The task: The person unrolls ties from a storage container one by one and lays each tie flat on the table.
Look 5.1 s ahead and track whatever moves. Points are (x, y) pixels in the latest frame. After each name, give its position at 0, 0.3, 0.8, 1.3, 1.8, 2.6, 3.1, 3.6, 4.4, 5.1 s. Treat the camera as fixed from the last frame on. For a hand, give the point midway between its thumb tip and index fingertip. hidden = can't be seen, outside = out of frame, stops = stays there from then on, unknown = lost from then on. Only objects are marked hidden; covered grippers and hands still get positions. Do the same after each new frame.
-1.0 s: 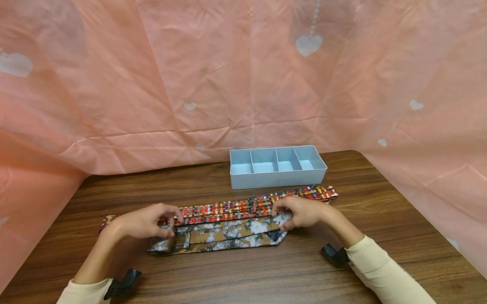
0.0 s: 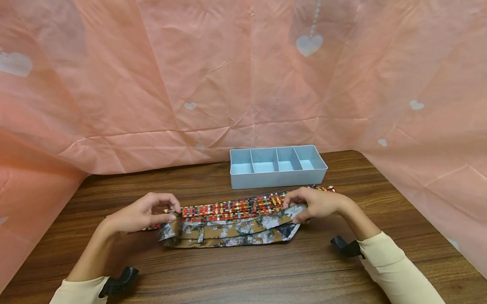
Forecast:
brown and white floral tie: (234, 231) (246, 230) (261, 227) (273, 228) stops
left hand: (182, 216) (187, 211) (198, 211) (210, 215) (215, 219) (216, 221) (215, 222) (215, 223) (215, 222) (210, 222)
right hand: (294, 217) (304, 212) (322, 208) (334, 207) (335, 210) stops

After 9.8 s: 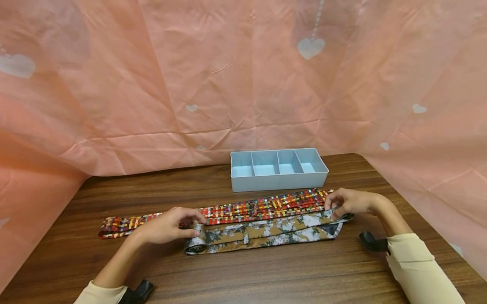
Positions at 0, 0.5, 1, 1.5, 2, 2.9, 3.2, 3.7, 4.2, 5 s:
left hand: (208, 229) (208, 229) (207, 230) (206, 231) (205, 230) (200, 233) stops

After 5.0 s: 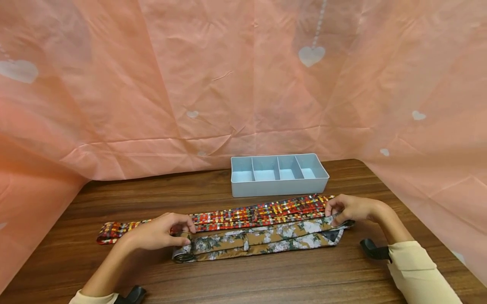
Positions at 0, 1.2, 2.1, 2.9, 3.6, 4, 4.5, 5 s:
left hand: (198, 238) (190, 242) (192, 241) (184, 239) (188, 241) (182, 242) stops

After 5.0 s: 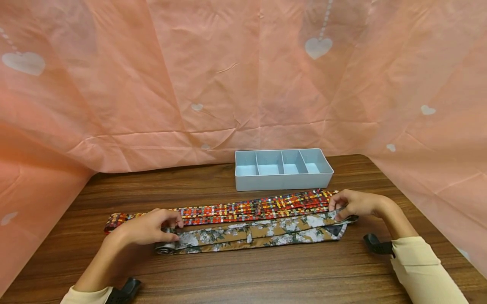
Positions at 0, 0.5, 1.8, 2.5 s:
brown and white floral tie: (257, 233) (255, 234) (250, 234) (244, 235)
left hand: (187, 234) (180, 234) (171, 236) (157, 237)

